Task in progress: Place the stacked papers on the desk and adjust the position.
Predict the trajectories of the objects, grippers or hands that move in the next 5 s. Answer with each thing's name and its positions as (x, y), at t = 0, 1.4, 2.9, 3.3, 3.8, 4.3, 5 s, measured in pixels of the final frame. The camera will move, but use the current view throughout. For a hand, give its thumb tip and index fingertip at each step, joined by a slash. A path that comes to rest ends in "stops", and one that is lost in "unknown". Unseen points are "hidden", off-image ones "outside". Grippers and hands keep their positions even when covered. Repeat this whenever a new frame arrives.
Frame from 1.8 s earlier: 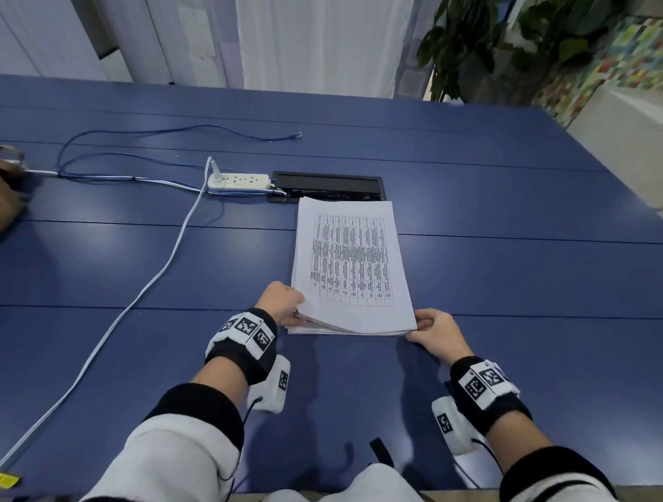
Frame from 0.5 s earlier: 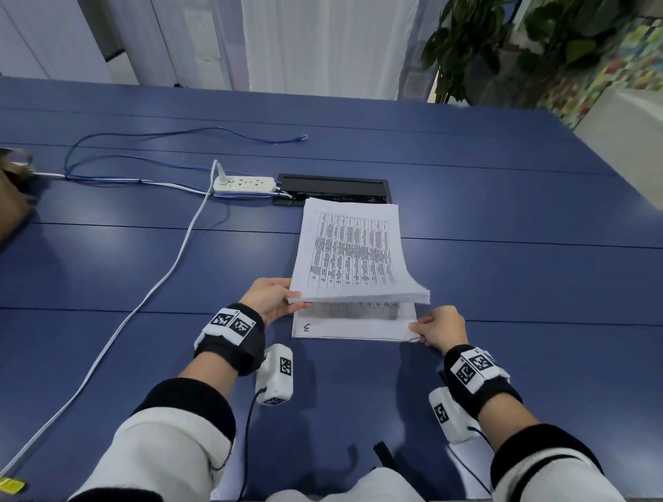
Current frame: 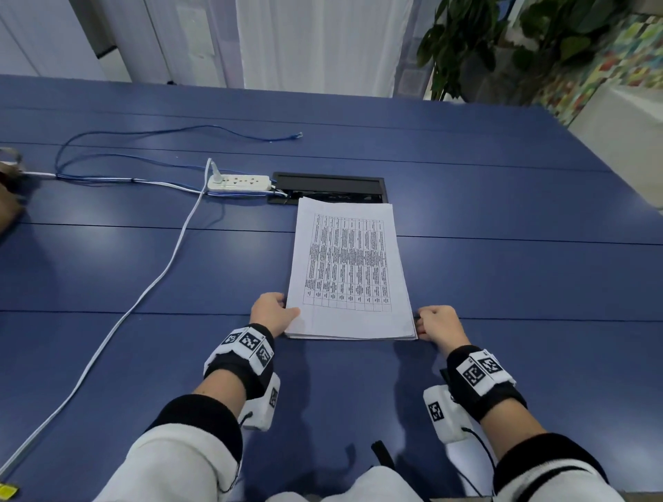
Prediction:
left hand: (295, 311)/(298, 309) (300, 342)/(292, 326) (307, 310)/(302, 303) (294, 296)/(288, 303) (301, 310)/(304, 310) (297, 354)/(288, 333) (314, 336)/(290, 325)
right hand: (423, 318)/(416, 328) (413, 341)/(411, 336) (406, 316)/(406, 321) (415, 317)/(417, 320) (412, 323)/(414, 329) (414, 353)/(411, 341) (404, 339)/(407, 316)

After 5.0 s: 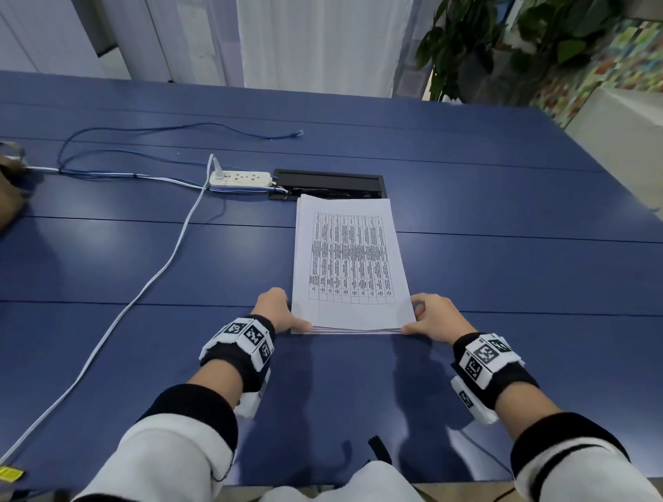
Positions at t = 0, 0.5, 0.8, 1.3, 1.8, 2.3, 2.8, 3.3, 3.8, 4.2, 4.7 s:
left hand: (314, 327)/(290, 317) (314, 325)/(291, 299) (304, 314)/(298, 305) (301, 238)/(297, 244) (304, 219)/(301, 227) (303, 215)/(302, 219) (304, 224)/(298, 230) (301, 223)/(300, 226) (298, 216)/(302, 222) (293, 220)/(295, 220) (295, 247)/(302, 251)
right hand: (402, 331)/(406, 309) (400, 333)/(409, 312) (403, 286)/(413, 300) (393, 241)/(398, 239) (387, 216)/(388, 213) (390, 223)/(391, 221) (392, 234)/(391, 236) (391, 232)/(393, 232) (392, 219)/(392, 224) (392, 229)/(392, 233) (398, 251)/(397, 252)

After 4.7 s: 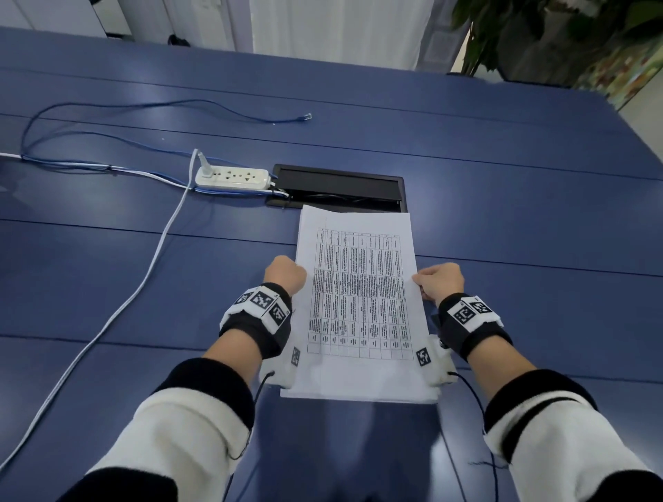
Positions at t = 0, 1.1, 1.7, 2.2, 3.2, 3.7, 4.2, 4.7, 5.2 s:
stack of printed white papers: (357, 293) (358, 304) (357, 302) (358, 302) (358, 299) (359, 302) (359, 306) (359, 300) (360, 299)
left hand: (291, 272)/(300, 278) (288, 353)/(284, 362) (285, 354)/(286, 362) (293, 369)/(286, 369) (298, 362)/(291, 357) (280, 357)/(282, 362) (295, 374)/(290, 374) (304, 395)/(289, 366) (304, 392)/(290, 370)
right hand: (415, 279)/(414, 279) (433, 372)/(446, 388) (425, 390)/(426, 399) (423, 409)/(421, 380) (422, 409)/(421, 375) (444, 378)/(444, 395) (425, 394)/(421, 392) stops

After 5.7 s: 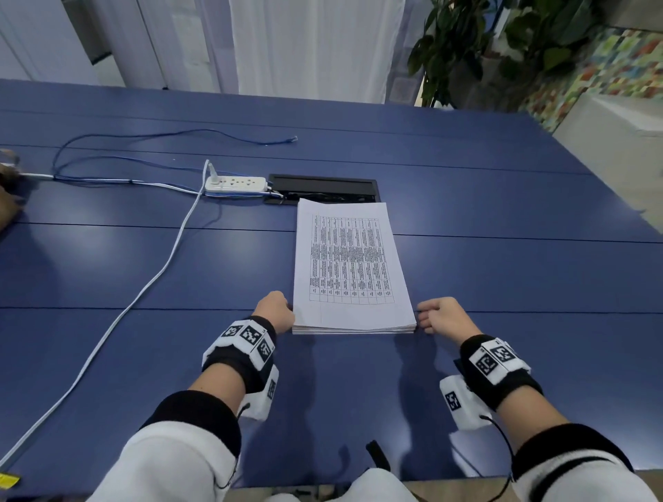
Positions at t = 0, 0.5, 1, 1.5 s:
left hand: (284, 317)/(287, 322) (291, 301)/(296, 307) (299, 293)/(299, 314) (290, 301)/(283, 315)
right hand: (431, 319)/(417, 319) (417, 321)/(417, 329) (418, 313)/(420, 321) (420, 318)/(422, 324)

